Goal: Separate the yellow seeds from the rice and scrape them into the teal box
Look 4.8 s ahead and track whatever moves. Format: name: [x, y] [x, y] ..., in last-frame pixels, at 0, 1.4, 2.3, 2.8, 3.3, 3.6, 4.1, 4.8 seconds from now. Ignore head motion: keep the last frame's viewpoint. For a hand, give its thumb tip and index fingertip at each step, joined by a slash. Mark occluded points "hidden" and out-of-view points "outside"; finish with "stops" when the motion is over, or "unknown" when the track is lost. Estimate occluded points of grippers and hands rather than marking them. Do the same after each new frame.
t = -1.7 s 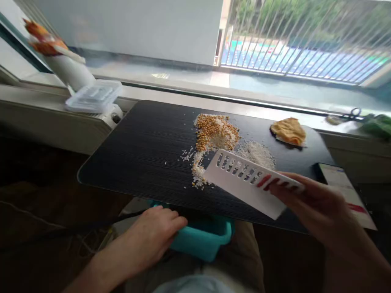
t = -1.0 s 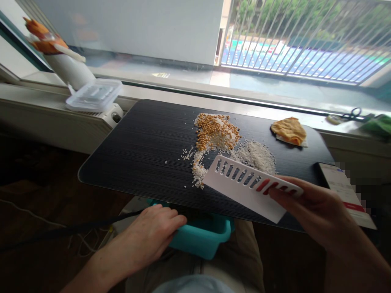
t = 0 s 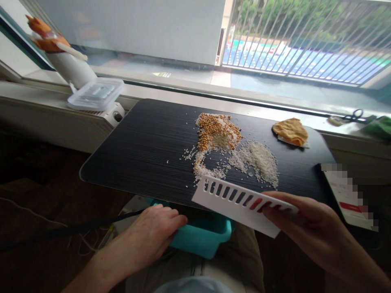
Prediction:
white slotted plastic scraper: [243, 204] [244, 168] [247, 173] [237, 171] [233, 179] [235, 192] [246, 191] [231, 171]
teal plastic box: [194, 230] [192, 227] [190, 227] [190, 227] [189, 227] [188, 227] [189, 227] [185, 225]
left hand: [171, 229]/[180, 234] [170, 227]/[179, 232] [168, 226]/[176, 231] [168, 227]/[177, 231] [166, 228]/[175, 232] [165, 229]/[176, 230] [167, 227]/[178, 229] [162, 227]/[172, 231]
right hand: [262, 209]/[256, 201] [258, 174]/[255, 170] [261, 181]/[254, 176] [252, 180]/[245, 173] [250, 188]/[243, 183] [252, 198]/[244, 195] [263, 202]/[254, 196] [245, 178]/[237, 174]

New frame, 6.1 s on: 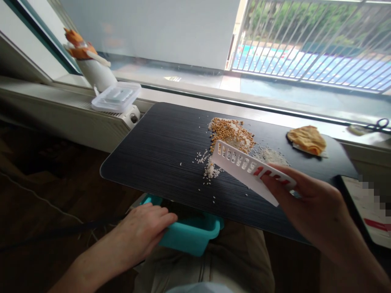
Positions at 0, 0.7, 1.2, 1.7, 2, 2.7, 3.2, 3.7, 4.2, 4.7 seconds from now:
white slotted plastic scraper: [252, 170] [246, 178] [247, 180] [244, 178] [218, 206] [229, 179] [288, 169] [279, 155] [263, 164] [267, 174]
teal plastic box: [185, 226] [185, 225] [186, 225] [186, 225] [186, 227] [196, 233] [214, 238] [221, 238] [219, 238] [223, 242]
pile of white rice: [271, 158] [271, 158] [271, 158] [271, 158] [271, 158] [271, 158] [302, 162] [292, 162] stops
left hand: [161, 227]/[170, 232] [162, 225]/[171, 230] [163, 225]/[171, 230] [163, 225]/[173, 229] [164, 227]/[175, 230] [173, 231]/[189, 230] [190, 233]/[208, 231] [196, 233]/[207, 242] [196, 235]/[209, 239] [199, 236]/[212, 241]
right hand: [265, 177]/[257, 170] [261, 184]/[252, 177] [264, 187]/[255, 180] [259, 189]/[250, 182] [237, 218]/[221, 211] [248, 206]/[233, 190] [300, 187]/[288, 172] [288, 166]/[277, 156] [279, 179]/[267, 169] [281, 189]/[272, 177]

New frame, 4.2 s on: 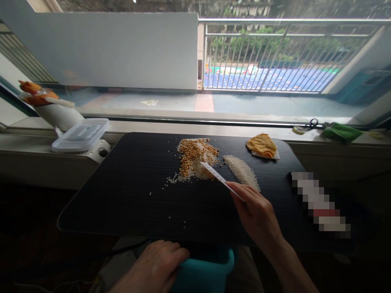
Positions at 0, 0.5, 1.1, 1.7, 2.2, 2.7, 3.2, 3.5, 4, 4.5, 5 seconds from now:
white slotted plastic scraper: [221, 180] [223, 191] [281, 229] [315, 221] [331, 247] [311, 230] [254, 231] [266, 185] [263, 179] [249, 181] [260, 184]
teal plastic box: [197, 266] [200, 270] [215, 279] [237, 283] [254, 287] [252, 289] [217, 282] [215, 280] stops
left hand: [171, 271]/[186, 271] [175, 271]/[189, 272] [186, 278]/[200, 281] [207, 280]/[218, 286] [223, 279]/[233, 287] [219, 284]/[230, 292] [182, 289]/outside [178, 290]/outside [180, 286]/[195, 290] [182, 287]/[196, 291] [180, 282]/[197, 289]
right hand: [235, 192]/[225, 184] [236, 202]/[227, 192] [305, 241]/[295, 232] [338, 236]/[328, 222] [359, 260]/[346, 250] [340, 248]/[327, 238] [283, 245]/[270, 240] [282, 195]/[276, 189] [279, 186]/[274, 180] [266, 184]/[261, 181] [276, 187]/[269, 185]

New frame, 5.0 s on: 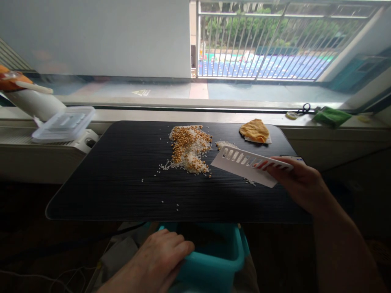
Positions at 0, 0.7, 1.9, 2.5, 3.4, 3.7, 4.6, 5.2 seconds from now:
white slotted plastic scraper: [250, 165] hidden [242, 169] [243, 172] [222, 215] [234, 166] [237, 179] [255, 218]
teal plastic box: [205, 254] [205, 254] [202, 255] [198, 254] [186, 253] [187, 251] [188, 249] [191, 249]
left hand: [174, 259]/[189, 263] [173, 258]/[189, 263] [170, 260]/[186, 265] [170, 259]/[185, 261] [157, 262]/[174, 263] [156, 259]/[176, 254] [160, 254]/[177, 254] [166, 252]/[181, 255]

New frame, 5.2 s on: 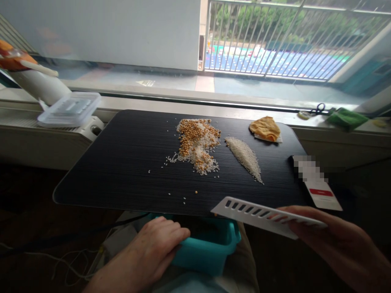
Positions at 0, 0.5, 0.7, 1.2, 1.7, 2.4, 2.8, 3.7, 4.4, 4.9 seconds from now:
white slotted plastic scraper: [266, 216] [234, 209] [243, 189] [234, 184] [240, 169] [251, 180] [251, 185] [244, 196] [246, 173] [244, 181]
teal plastic box: [197, 242] [188, 244] [185, 244] [179, 241] [188, 241] [190, 241] stops
left hand: [172, 243]/[187, 246] [159, 247]/[176, 247] [157, 245]/[173, 247] [153, 243]/[168, 245] [162, 242]/[177, 243] [164, 241]/[182, 242] [164, 242]/[181, 242] [168, 242]/[181, 246] [167, 243]/[182, 243] [167, 242]/[183, 242]
right hand: [289, 221]/[279, 212] [252, 208]/[242, 205] [262, 198]/[253, 192] [250, 188]/[243, 184] [253, 172]/[249, 169] [267, 185]/[261, 180] [267, 190]/[260, 186] [263, 203]/[255, 196] [260, 175]/[255, 173] [261, 181]/[256, 179]

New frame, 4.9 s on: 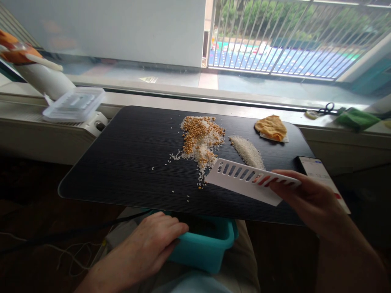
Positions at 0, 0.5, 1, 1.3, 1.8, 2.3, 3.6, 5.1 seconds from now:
white slotted plastic scraper: [250, 181] [238, 196] [253, 178] [253, 184] [256, 180] [234, 162] [179, 190] [245, 179]
teal plastic box: [195, 239] [195, 239] [195, 239] [195, 239] [195, 239] [192, 239] [159, 233] [192, 244]
left hand: [170, 239]/[186, 240] [170, 239]/[183, 242] [171, 238]/[186, 239] [171, 238]/[186, 239] [170, 239]/[186, 239] [167, 239]/[184, 236] [134, 238]/[152, 235] [164, 245]/[179, 248]
right hand: [269, 181]/[263, 179] [258, 199]/[249, 196] [272, 184]/[265, 179] [273, 189]/[266, 184] [274, 189]/[266, 183] [248, 165]/[242, 163] [196, 187]/[190, 189] [263, 180]/[257, 177]

